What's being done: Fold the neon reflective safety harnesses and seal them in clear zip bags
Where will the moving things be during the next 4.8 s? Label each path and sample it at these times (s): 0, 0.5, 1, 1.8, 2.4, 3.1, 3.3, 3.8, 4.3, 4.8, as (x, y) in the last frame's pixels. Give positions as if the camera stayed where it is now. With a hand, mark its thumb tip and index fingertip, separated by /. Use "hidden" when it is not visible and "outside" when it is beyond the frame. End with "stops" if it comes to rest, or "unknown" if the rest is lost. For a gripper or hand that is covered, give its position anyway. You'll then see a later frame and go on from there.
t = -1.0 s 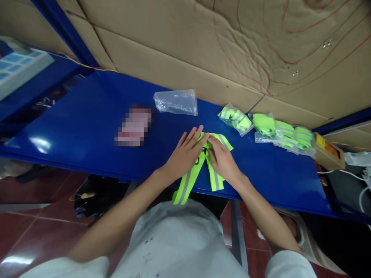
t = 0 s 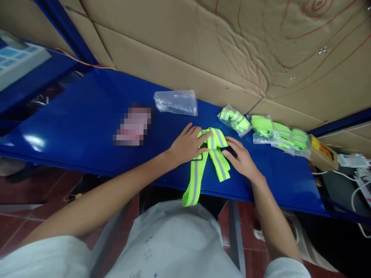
neon reflective safety harness: (208, 153) (212, 150) (213, 150) (213, 150) (213, 150) (207, 149) (206, 149) (205, 150) (206, 146) (209, 146)
left hand: (208, 149)/(211, 133) (210, 136)/(208, 124) (213, 139)/(210, 126) (212, 142)/(212, 128) (216, 141)/(215, 123) (203, 141)/(201, 123) (203, 143)/(202, 131) (201, 142)/(204, 131) (199, 138)/(207, 140) (204, 145)/(208, 142)
right hand: (223, 151)/(222, 143) (223, 137)/(226, 129) (224, 134)/(222, 132) (225, 135)/(223, 131) (220, 137)/(216, 126) (215, 141)/(214, 132) (213, 143)/(214, 133) (210, 146)/(211, 137) (217, 139)/(209, 138) (214, 147)/(212, 142)

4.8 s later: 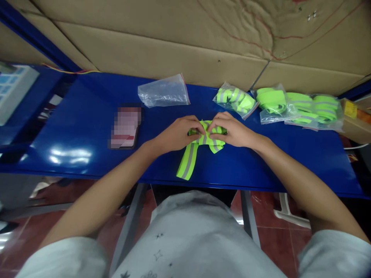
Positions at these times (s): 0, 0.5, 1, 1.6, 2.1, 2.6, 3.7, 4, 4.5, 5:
neon reflective safety harness: (205, 137) (206, 132) (207, 129) (208, 134) (205, 133) (207, 136) stops
left hand: (200, 136)/(204, 132) (201, 136)/(201, 119) (201, 155)/(202, 146) (205, 134)/(202, 133) (207, 118)/(204, 116) (210, 134)/(202, 127) (213, 132)/(205, 128) (214, 145)/(206, 129) (212, 138)/(206, 130) (213, 135)/(208, 128)
right hand: (211, 137)/(209, 131) (210, 138)/(210, 122) (209, 133)/(212, 116) (207, 139)/(206, 123) (205, 143)/(206, 123) (203, 144)/(205, 121) (206, 144)/(210, 121) (209, 142)/(206, 120) (209, 148)/(218, 108) (220, 152)/(216, 137)

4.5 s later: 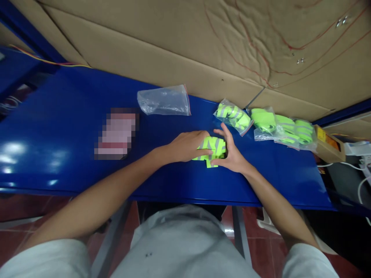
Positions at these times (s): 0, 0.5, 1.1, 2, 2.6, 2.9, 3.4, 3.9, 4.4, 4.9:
neon reflective safety harness: (210, 150) (209, 149) (209, 143) (207, 144) (210, 144) (210, 144) (212, 148) (214, 152) (210, 155) (233, 140)
clear zip bag: (165, 101) (165, 101) (165, 101) (165, 101) (165, 101) (165, 101) (165, 101) (165, 101) (165, 101) (181, 118)
left hand: (212, 152)/(205, 143) (213, 150)/(207, 141) (214, 143)/(206, 136) (213, 156)/(206, 141) (210, 152)/(209, 138) (210, 154)/(208, 138) (214, 159)/(215, 134) (213, 161)/(223, 128) (214, 148)/(211, 107) (191, 134)/(194, 104)
right hand: (209, 163)/(220, 124) (218, 166)/(217, 152) (220, 162)/(211, 163) (210, 153)/(210, 129) (214, 142)/(214, 132) (209, 149)/(214, 129) (204, 157)/(210, 132) (203, 158)/(206, 141) (206, 152)/(210, 143) (235, 132)/(232, 128)

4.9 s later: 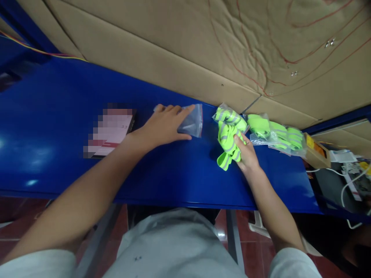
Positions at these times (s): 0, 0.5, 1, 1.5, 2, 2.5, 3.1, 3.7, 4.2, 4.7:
neon reflective safety harness: (230, 144) (233, 143) (233, 145) (229, 149) (218, 156) (215, 154) (212, 152) (206, 157) (203, 150) (202, 150)
clear zip bag: (180, 120) (191, 133) (201, 141) (205, 147) (200, 148) (199, 148) (196, 148) (192, 149) stops
left hand: (190, 136)/(194, 107) (195, 149)/(206, 116) (203, 154)/(216, 126) (208, 166)/(222, 131) (208, 165)/(218, 137) (208, 165)/(215, 138) (209, 163)/(214, 136) (208, 166)/(217, 138) (209, 156)/(215, 136) (208, 167)/(216, 137)
right hand: (233, 136)/(230, 132) (237, 134)/(235, 130) (230, 141)/(237, 134) (226, 148)/(231, 138) (215, 153)/(220, 142) (216, 150)/(228, 139) (216, 154)/(218, 140) (209, 157)/(220, 153) (214, 152)/(215, 143) (212, 155)/(215, 145)

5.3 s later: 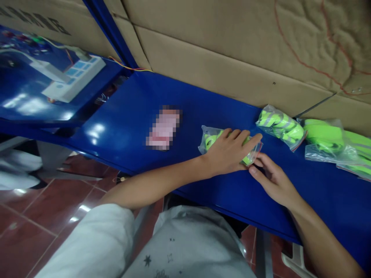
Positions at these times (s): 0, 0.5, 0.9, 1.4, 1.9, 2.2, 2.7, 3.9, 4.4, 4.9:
neon reflective safety harness: (232, 148) (235, 153) (215, 170) (228, 168) (226, 168) (228, 167) (229, 166) (253, 156) (255, 152) (257, 155)
clear zip bag: (230, 146) (230, 150) (216, 167) (229, 165) (227, 166) (230, 164) (231, 162) (259, 149) (261, 145) (262, 148)
left hand: (254, 162)/(258, 136) (252, 174)/(260, 137) (242, 148)/(234, 156) (246, 141)/(246, 143) (241, 139)/(239, 141) (242, 136)/(240, 137) (242, 134)/(234, 137) (255, 148)/(248, 144) (252, 167)/(248, 139) (256, 163)/(253, 143)
right hand: (249, 171)/(246, 156) (247, 167)/(250, 164) (243, 177)/(237, 162) (261, 162)/(261, 160) (261, 157)/(261, 158) (263, 159)/(261, 163) (265, 158)/(265, 162) (286, 143)/(259, 141) (263, 155)/(264, 144) (260, 159)/(261, 146)

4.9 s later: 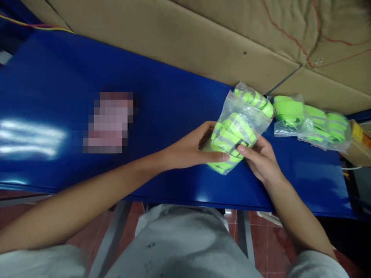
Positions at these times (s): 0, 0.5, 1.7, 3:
neon reflective safety harness: (231, 142) (217, 161) (215, 164) (211, 177)
clear zip bag: (236, 134) (218, 155) (217, 158) (211, 173)
left hand: (230, 154)/(226, 129) (219, 126)/(221, 125) (217, 123)/(217, 128) (221, 141)/(221, 143)
right hand: (235, 146)/(235, 130) (252, 133)/(247, 138) (253, 137)/(251, 142) (228, 146)/(228, 147)

